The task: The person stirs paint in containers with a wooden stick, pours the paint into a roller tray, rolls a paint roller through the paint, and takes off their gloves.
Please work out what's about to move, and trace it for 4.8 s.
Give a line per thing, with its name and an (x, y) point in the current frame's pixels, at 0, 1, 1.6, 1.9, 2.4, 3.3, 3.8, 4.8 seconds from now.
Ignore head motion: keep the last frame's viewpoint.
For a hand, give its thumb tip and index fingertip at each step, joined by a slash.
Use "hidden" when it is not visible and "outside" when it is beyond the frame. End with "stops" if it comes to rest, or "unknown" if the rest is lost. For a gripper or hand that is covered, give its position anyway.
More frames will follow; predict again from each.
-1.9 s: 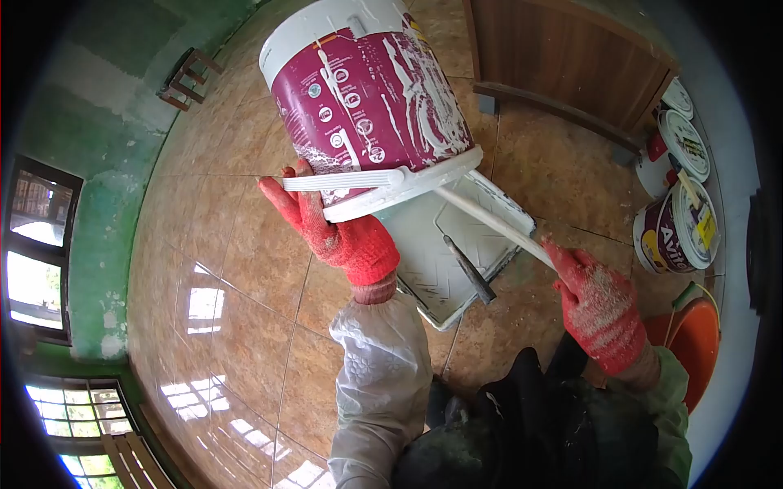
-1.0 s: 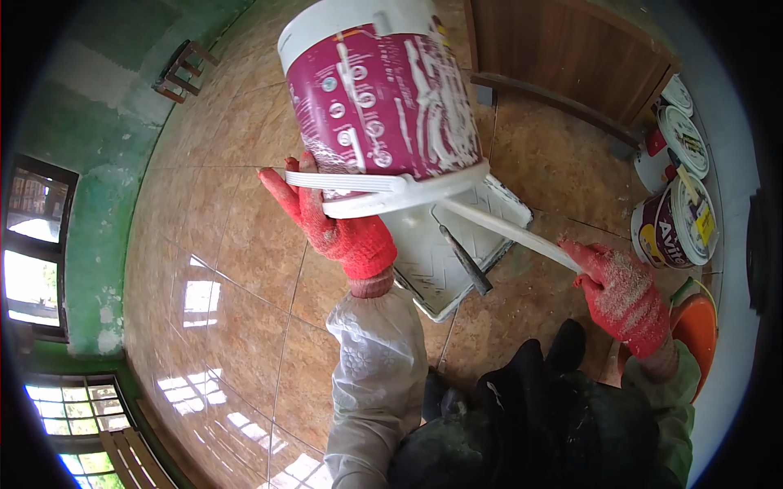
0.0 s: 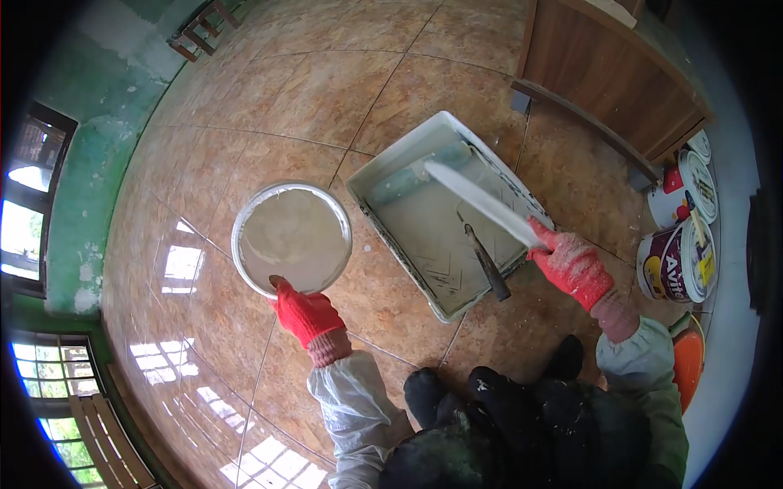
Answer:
open white and magenta paint bucket: (292, 240) (298, 238) (298, 261) (297, 260) (289, 276) (302, 274) (305, 272) (319, 270)
paint-coated wooden stirring stick: (499, 213) (410, 243) (304, 279) (300, 235) (352, 227) (369, 233) (373, 230) (363, 220)
left hand: (272, 281)/(271, 273) (282, 271)/(279, 266) (276, 284)/(280, 285) (274, 284)/(259, 294) (278, 301)/(249, 302) (269, 294)/(254, 281) (270, 292)/(256, 279) (278, 282)/(266, 267)
right hand: (534, 253)/(533, 220) (506, 265)/(465, 219) (323, 260)/(332, 255) (335, 226)/(320, 215) (442, 237)/(381, 195) (452, 257)/(410, 218) (456, 261)/(421, 224) (446, 230)/(404, 203)

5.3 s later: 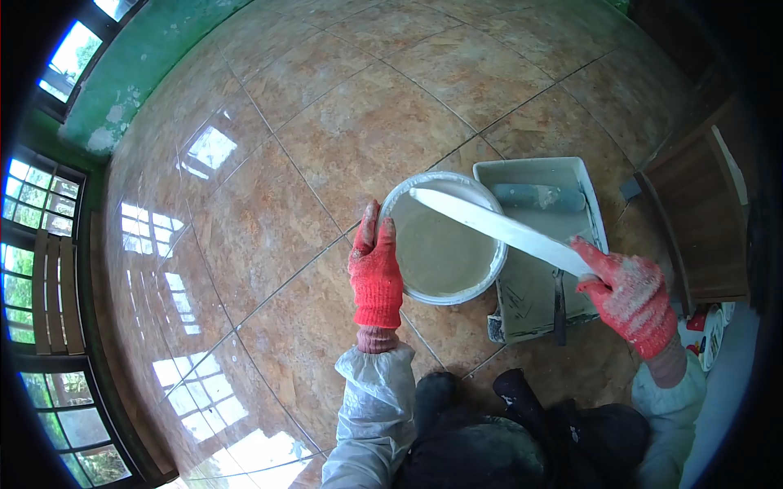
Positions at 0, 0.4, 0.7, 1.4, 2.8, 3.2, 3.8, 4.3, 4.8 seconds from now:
paint-coated wooden stirring stick: (526, 238) (522, 237) (523, 229) (521, 215) (501, 234) (501, 241) (498, 219) (581, 230) (491, 231)
right hand: (590, 282)/(578, 241) (571, 275)/(559, 233) (564, 250)/(560, 223) (605, 252)/(592, 224) (557, 233)/(556, 218) (537, 234)/(563, 227) (547, 235)/(576, 229) (517, 237)/(537, 234) (532, 229)/(548, 224)

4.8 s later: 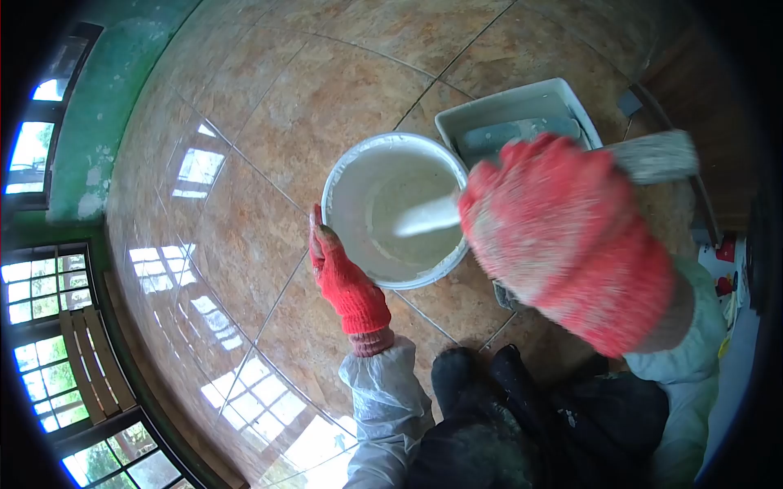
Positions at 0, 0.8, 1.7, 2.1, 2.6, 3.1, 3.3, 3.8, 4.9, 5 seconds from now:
open white and magenta paint bucket: (396, 211) (399, 211) (397, 210) (395, 207) (399, 221) (487, 170) (517, 155) (553, 95) (664, 69) (666, 60)
paint-coated wooden stirring stick: (443, 213) (450, 182) (430, 187) (428, 222) (498, 235) (614, 201) (595, 238) (661, 211) (692, 227) (693, 227)
left hand: (320, 232)/(316, 210) (322, 228)/(316, 210) (329, 221)/(321, 204) (367, 238)/(352, 230) (378, 289)/(350, 255) (450, 258)/(401, 219) (477, 242)/(425, 199) (507, 181)/(450, 134) (636, 186)/(594, 89) (643, 188)/(586, 80)
right hand: (500, 197)/(520, 187) (513, 194)/(525, 182) (486, 172)/(512, 169) (461, 207)/(496, 202) (571, 263)/(549, 230) (651, 270)/(648, 217) (640, 275)/(637, 230) (678, 263)/(679, 218) (686, 266)/(703, 223) (685, 261)/(705, 224)

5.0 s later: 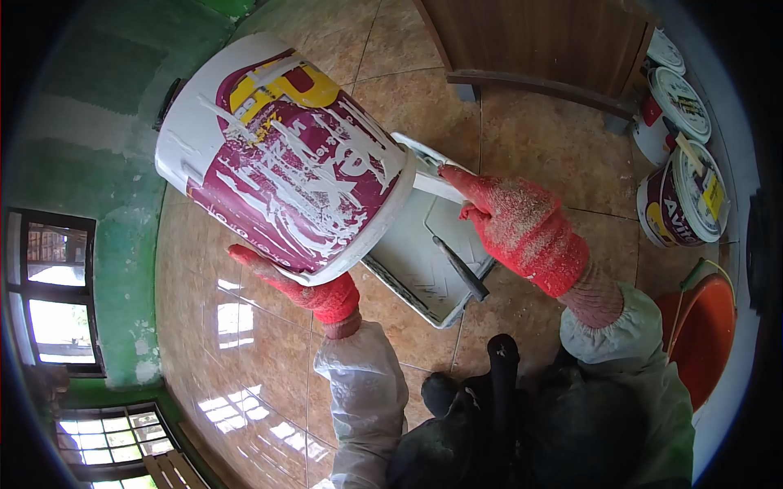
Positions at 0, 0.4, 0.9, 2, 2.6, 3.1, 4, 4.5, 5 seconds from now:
open white and magenta paint bucket: (285, 156) (287, 165) (267, 181) (365, 135) (313, 159) (301, 157) (300, 268) (313, 296) (315, 293)
paint-coated wooden stirring stick: (440, 187) (445, 201) (423, 217) (508, 215) (494, 210) (473, 225) (414, 275) (396, 302) (406, 296)
left hand: (306, 244)/(235, 252) (302, 250)/(240, 256) (277, 245)/(237, 255) (338, 219)/(293, 204) (301, 249)/(266, 231) (266, 260)/(243, 233) (313, 304)/(292, 301) (322, 325)/(314, 325) (311, 308)/(301, 311)
right hand: (476, 210)/(448, 172) (475, 221)/(453, 186) (495, 240)/(466, 213) (587, 246)/(562, 215) (567, 253)/(540, 220) (581, 257)/(532, 217) (474, 291)/(450, 262) (447, 307)/(423, 284) (457, 299)/(435, 280)

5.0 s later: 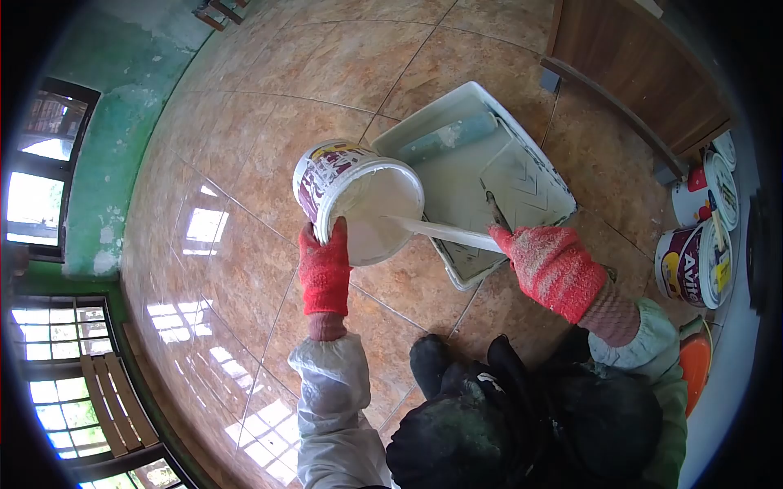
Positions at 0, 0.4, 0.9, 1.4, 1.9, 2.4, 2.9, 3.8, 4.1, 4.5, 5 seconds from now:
open white and magenta paint bucket: (357, 200) (355, 202) (346, 200) (331, 150) (371, 57) (406, 67) (545, 103) (642, 198) stops
paint-coated wooden stirring stick: (465, 237) (468, 235) (452, 252) (475, 188) (534, 178) (532, 240) (621, 228) (671, 211) (694, 220) stops
blue paint roller: (477, 169) (477, 169) (477, 169) (477, 169) (477, 169) (477, 169) (477, 169) (477, 169) (477, 169) (474, 166) (491, 180)
left hand: (339, 219)/(318, 221) (326, 233)/(312, 213) (327, 237)/(323, 224) (331, 208)/(311, 200) (352, 138)/(297, 116) (362, 135)/(324, 112) (542, 131)/(524, 105) (646, 210)/(635, 218) (504, 234)/(490, 215) (464, 271)/(444, 256) (464, 270)/(439, 252)
right hand: (519, 257)/(502, 231) (525, 268)/(512, 235) (506, 288)/(491, 243) (543, 259)/(532, 213) (621, 243)/(601, 197) (623, 273)/(601, 245) (674, 309)/(678, 271) (687, 203)/(688, 179) (535, 252)/(545, 227) (495, 242)/(512, 229) (528, 257)/(537, 250)

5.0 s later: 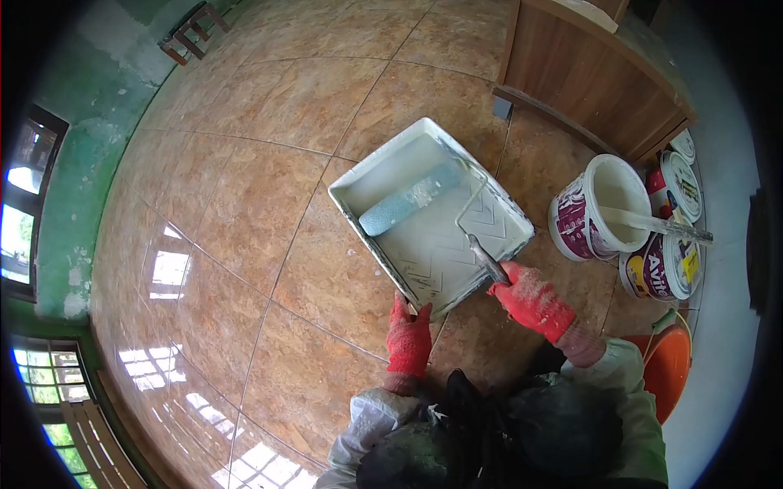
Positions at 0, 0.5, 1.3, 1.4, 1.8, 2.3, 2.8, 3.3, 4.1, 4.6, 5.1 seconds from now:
paint-coated wooden stirring stick: (653, 224) (653, 224) (653, 224) (653, 224) (653, 224) (653, 224) (653, 224) (653, 224) (652, 225) (668, 246) (601, 220)
blue paint roller: (448, 218) (479, 251) (481, 249) (477, 246) (455, 219) (446, 210) (435, 199) (429, 190) stops
right hand: (491, 288)/(498, 280) (544, 329)/(538, 323) (541, 331)/(540, 310) (536, 327)/(536, 303) (500, 285)/(505, 263) (476, 274)/(485, 260) (465, 261)/(473, 249) (460, 250)/(469, 228) (676, 247)/(675, 218) (721, 285)/(717, 278) (683, 317)/(673, 303)

